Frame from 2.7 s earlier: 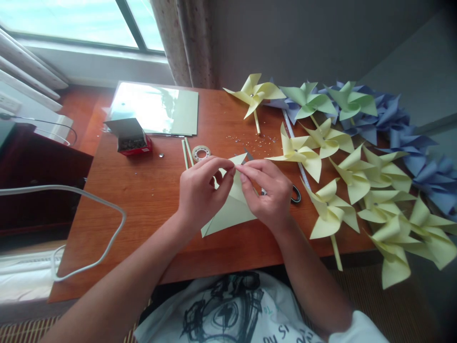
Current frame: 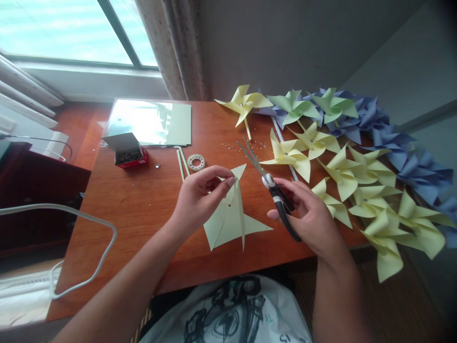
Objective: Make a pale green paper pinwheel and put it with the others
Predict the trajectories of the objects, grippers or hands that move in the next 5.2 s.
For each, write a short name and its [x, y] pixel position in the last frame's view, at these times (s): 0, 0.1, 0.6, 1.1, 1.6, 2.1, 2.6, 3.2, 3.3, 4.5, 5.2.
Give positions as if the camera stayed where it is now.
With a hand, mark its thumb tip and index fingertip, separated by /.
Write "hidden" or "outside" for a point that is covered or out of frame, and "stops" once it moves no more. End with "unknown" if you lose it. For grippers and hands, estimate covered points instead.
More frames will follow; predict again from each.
pale green paper square with diagonal cuts: [229, 212] [230, 212] [231, 215] [232, 213] [230, 217] [226, 215] [222, 220] [222, 219] [223, 218] [221, 222] [225, 215]
black and white scissors: [270, 183] [265, 187] [260, 192] [260, 193] [261, 191] [265, 177] [256, 176] [255, 177] stops
left hand: [237, 182]/[235, 183] [238, 184]/[237, 183] [238, 188]/[244, 185] [240, 189]/[240, 188] [242, 189]/[242, 188] [242, 183]/[237, 186] [239, 186]/[231, 186] [240, 186]/[231, 185] [240, 185]/[232, 183] [236, 179]/[233, 183] [234, 178]/[234, 174]
right hand: [269, 210]/[273, 182] [266, 215]/[269, 183] [265, 215]/[267, 184] [268, 214]/[269, 184] [271, 207]/[269, 184] [258, 196]/[262, 178] [254, 192]/[262, 176] [263, 193]/[265, 177] [263, 194]/[265, 177] [235, 190]/[235, 193] [243, 181]/[243, 183]

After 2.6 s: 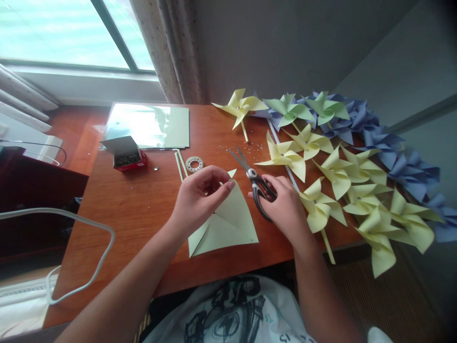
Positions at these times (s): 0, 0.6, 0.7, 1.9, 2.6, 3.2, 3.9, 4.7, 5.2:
pale green paper square with diagonal cuts: [221, 219] [221, 219] [222, 218] [220, 221] [224, 215] [238, 187] [238, 190] [223, 201] [222, 199]
left hand: [237, 186]/[230, 186] [238, 186]/[229, 185] [238, 186]/[230, 184] [234, 179]/[231, 184] [232, 178]/[232, 175] [220, 170]/[220, 160] [216, 168]/[211, 167] [216, 168]/[211, 171] [209, 168]/[212, 160]
right hand: [252, 192]/[260, 177] [260, 193]/[262, 177] [261, 195]/[262, 178] [233, 190]/[233, 193] [241, 181]/[241, 183] [272, 168]/[271, 169] [273, 169]/[273, 169] [247, 168]/[241, 169] [231, 171]/[230, 173]

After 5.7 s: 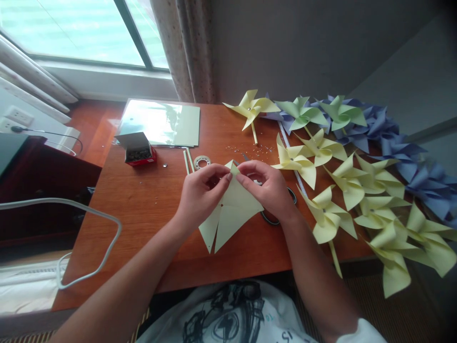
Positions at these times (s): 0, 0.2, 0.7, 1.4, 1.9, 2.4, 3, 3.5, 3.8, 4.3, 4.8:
pale green paper square with diagonal cuts: [226, 207] [227, 211] [226, 214] stops
right hand: [237, 177]/[237, 173] [239, 175]/[238, 170] [241, 176]/[238, 178] [241, 178]/[236, 183] [240, 176]/[239, 176] [238, 178]/[238, 178] [238, 178]/[237, 178] stops

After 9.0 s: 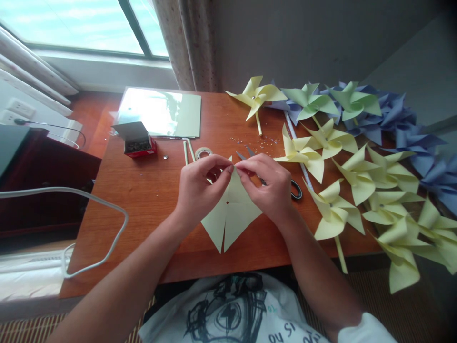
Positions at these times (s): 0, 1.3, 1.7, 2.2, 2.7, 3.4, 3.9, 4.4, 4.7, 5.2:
left hand: [233, 170]/[234, 171] [234, 172]/[235, 173] [238, 171]/[236, 174] [243, 172]/[240, 176] [244, 175]/[241, 176] [236, 172]/[234, 174] [237, 171]/[233, 172] [240, 175]/[236, 175] [245, 179]/[242, 175] [244, 180]/[243, 178]
right hand: [241, 169]/[234, 171] [241, 171]/[234, 171] [242, 169]/[237, 170] [241, 169]/[240, 170] [241, 168]/[241, 171] [268, 172]/[265, 168] [273, 196]/[274, 180] [263, 206]/[271, 179] [260, 206]/[266, 177] [265, 207]/[271, 178]

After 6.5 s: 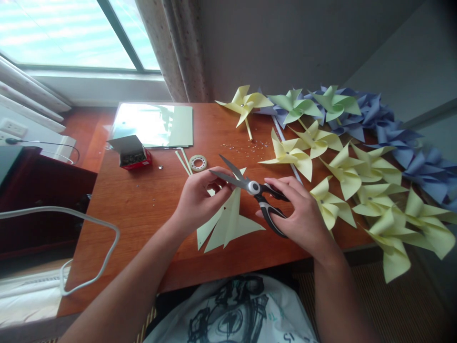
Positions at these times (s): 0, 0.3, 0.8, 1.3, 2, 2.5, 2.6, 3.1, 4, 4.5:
pale green paper square with diagonal cuts: [225, 214] [225, 215] [224, 211] [221, 215] [222, 213] [222, 211] [222, 212] [221, 215] [237, 187] [239, 182]
black and white scissors: [255, 189] [255, 189] [263, 172] [257, 169] [252, 170] [247, 172] stops
left hand: [233, 187]/[237, 184] [234, 186]/[238, 184] [237, 181]/[231, 181] [238, 185]/[230, 186] [239, 186]/[233, 185] [239, 183]/[230, 181] [237, 182]/[230, 179] [236, 180]/[233, 184] [216, 166]/[216, 161] [217, 167]/[219, 159]
right hand: [259, 209]/[263, 180] [260, 207]/[263, 180] [257, 197]/[260, 179] [253, 185]/[262, 175] [257, 187]/[263, 172] [236, 180]/[233, 176] [233, 177]/[232, 175] [235, 183]/[234, 182] [267, 165]/[265, 165] [276, 167]/[275, 167]

